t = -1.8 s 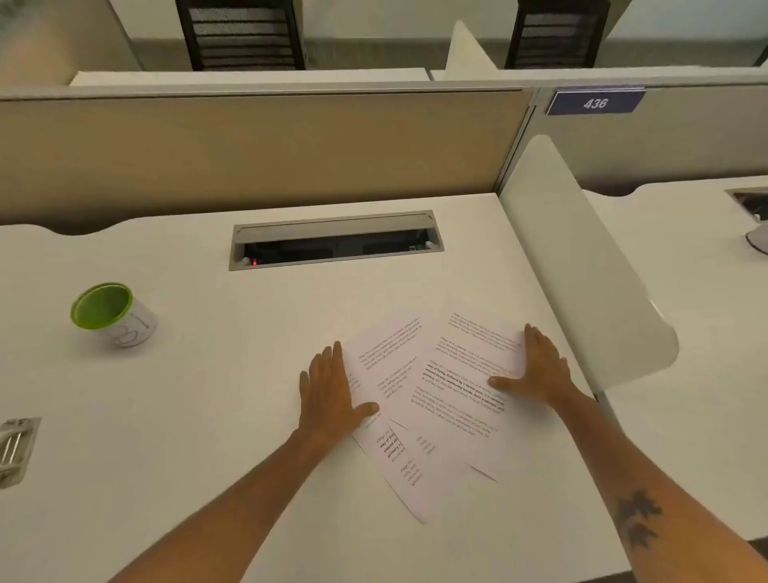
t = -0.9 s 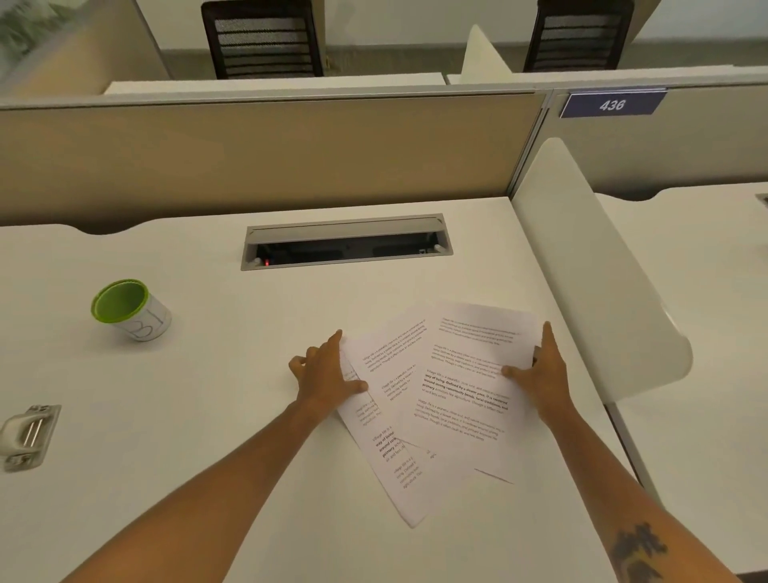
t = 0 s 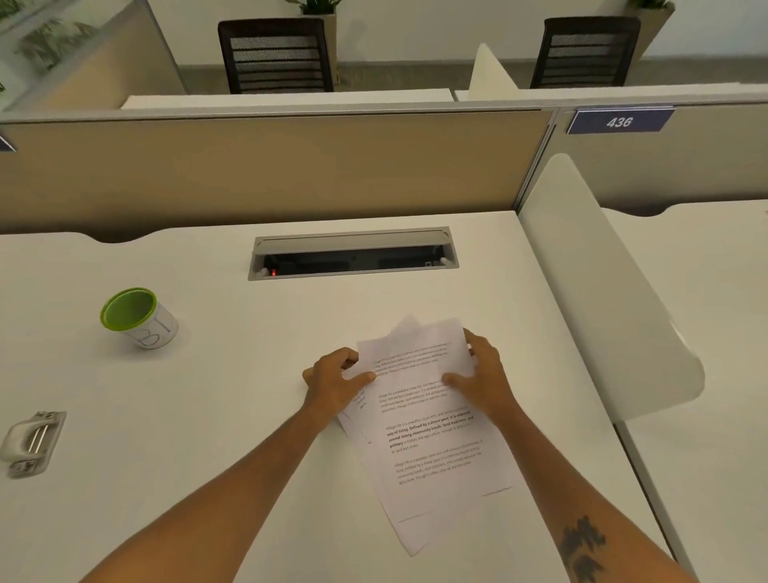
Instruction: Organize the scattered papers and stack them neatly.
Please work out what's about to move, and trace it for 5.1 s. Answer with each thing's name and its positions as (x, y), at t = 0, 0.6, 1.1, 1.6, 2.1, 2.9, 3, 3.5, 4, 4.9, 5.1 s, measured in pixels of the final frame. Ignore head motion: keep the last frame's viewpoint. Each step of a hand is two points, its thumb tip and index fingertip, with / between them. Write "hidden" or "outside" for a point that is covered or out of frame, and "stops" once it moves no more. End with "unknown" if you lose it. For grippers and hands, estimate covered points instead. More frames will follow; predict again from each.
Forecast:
stack of printed white papers: (426, 421) (398, 410) (366, 387) (331, 360) (307, 376) (302, 385) (299, 376) (294, 379) (284, 379) (282, 359) (299, 361)
left hand: (376, 374)/(361, 365) (321, 316)/(338, 317) (326, 359)/(316, 339) (268, 351)/(250, 324) (267, 374)/(238, 344) (260, 367)/(239, 344) (250, 358)/(228, 338) (253, 374)/(213, 348) (242, 355)/(232, 343) (213, 368)/(206, 352) (226, 376)/(218, 362)
right hand: (444, 377)/(460, 334) (435, 390)/(439, 368) (398, 372)/(421, 347) (373, 368)/(401, 335) (346, 391)/(369, 359) (344, 380)/(353, 363) (347, 374)/(355, 359) (330, 393)/(359, 362) (330, 362)/(382, 295) (366, 362)/(365, 352) (364, 383)/(365, 371)

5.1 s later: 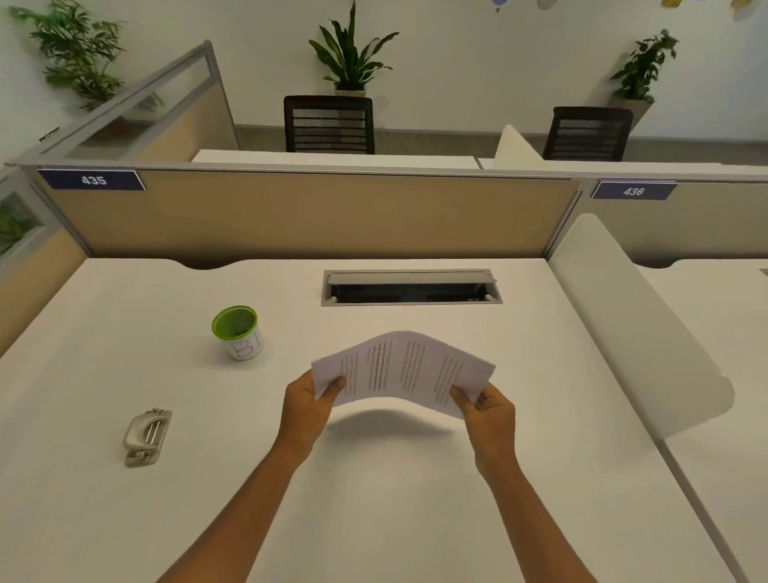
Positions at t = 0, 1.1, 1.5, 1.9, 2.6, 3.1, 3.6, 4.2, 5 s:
stack of printed white papers: (402, 368) (394, 359) (393, 357) (399, 384) (400, 365) (397, 372) (396, 407) (375, 388) (382, 412)
left hand: (340, 378)/(338, 365) (339, 331)/(343, 323) (357, 355)/(352, 335) (361, 384)/(354, 364) (367, 347)/(376, 336) (337, 381)/(330, 363) (343, 412)/(333, 397) (328, 364)/(339, 354) (210, 380)/(213, 373)
right hand: (455, 389)/(457, 378) (439, 352)/(430, 345) (433, 361)/(434, 345) (427, 393)/(433, 377) (442, 350)/(431, 344) (458, 373)/(456, 367) (446, 413)/(449, 402) (415, 395)/(438, 331) (419, 392)/(412, 392)

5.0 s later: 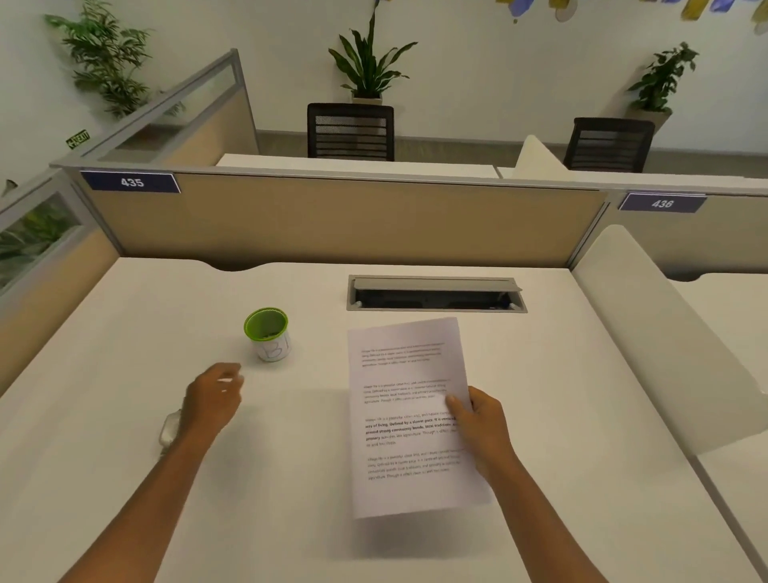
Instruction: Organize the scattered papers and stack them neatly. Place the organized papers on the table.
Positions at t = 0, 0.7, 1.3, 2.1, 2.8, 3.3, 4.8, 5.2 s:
stack of printed white papers: (414, 416) (404, 432) (409, 442) (417, 449) (407, 448) (407, 451) (406, 452) (419, 448)
silver metal hole punch (stapler): (172, 430) (183, 431) (290, 431) (354, 442) stops
left hand: (244, 379)/(246, 371) (175, 424)/(186, 421) (279, 427)/(280, 416) (345, 434)/(344, 424) (349, 433)/(345, 426) (345, 385)/(324, 384) (344, 391)/(312, 386) (341, 396)/(329, 395)
right hand: (451, 397)/(444, 396) (435, 417)/(431, 413) (440, 427)/(436, 421) (454, 436)/(449, 431) (444, 431)/(438, 429) (443, 431)/(437, 430) (440, 431)/(435, 429) (456, 430)/(451, 426)

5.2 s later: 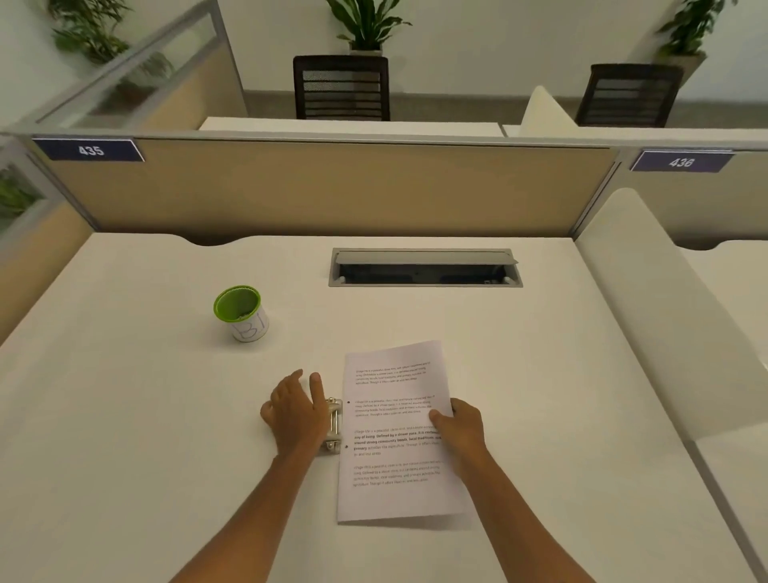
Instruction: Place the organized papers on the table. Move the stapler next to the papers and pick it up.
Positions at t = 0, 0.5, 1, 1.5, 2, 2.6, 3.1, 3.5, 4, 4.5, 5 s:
stack of printed white papers: (400, 430) (499, 415) (577, 422) (580, 424) (578, 413) stops
silver metal hole punch (stapler): (329, 426) (335, 423) (341, 427) (341, 425) (340, 425) (229, 420) (135, 438) (117, 433) stops
left hand: (314, 379)/(304, 377) (345, 446)/(316, 388) (341, 465)/(318, 391) (341, 463)/(321, 389) (347, 458)/(326, 385) (249, 450)/(231, 381) (166, 472)/(154, 400) (153, 469)/(143, 396) (152, 470)/(130, 393) (149, 478)/(122, 397) (150, 476)/(120, 397)
right hand: (435, 414)/(431, 409) (537, 403)/(537, 399) (614, 413)/(612, 413) (614, 411)/(637, 401) (589, 429)/(608, 409) (400, 464)/(396, 456) (338, 454)/(338, 448) (339, 452)/(335, 445) (344, 422)/(337, 419) (343, 407)/(336, 405) (352, 409)/(339, 409)

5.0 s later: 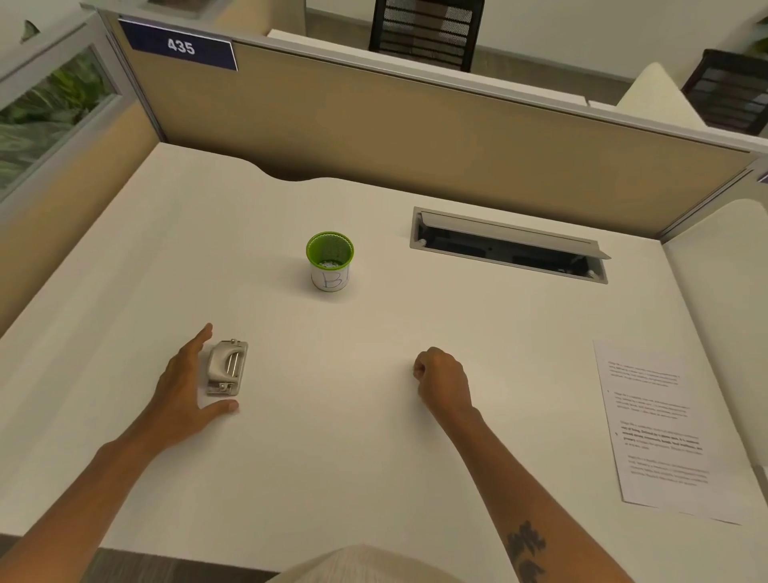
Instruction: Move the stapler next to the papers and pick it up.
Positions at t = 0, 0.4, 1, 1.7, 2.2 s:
left hand: (238, 411)/(212, 329) (250, 403)/(218, 328) (277, 398)/(257, 347) (243, 388)/(198, 345) (236, 385)/(199, 346)
right hand: (439, 380)/(422, 377) (433, 383)/(419, 374) (455, 352)/(445, 348) (351, 239)/(345, 242) (346, 232)/(340, 233)

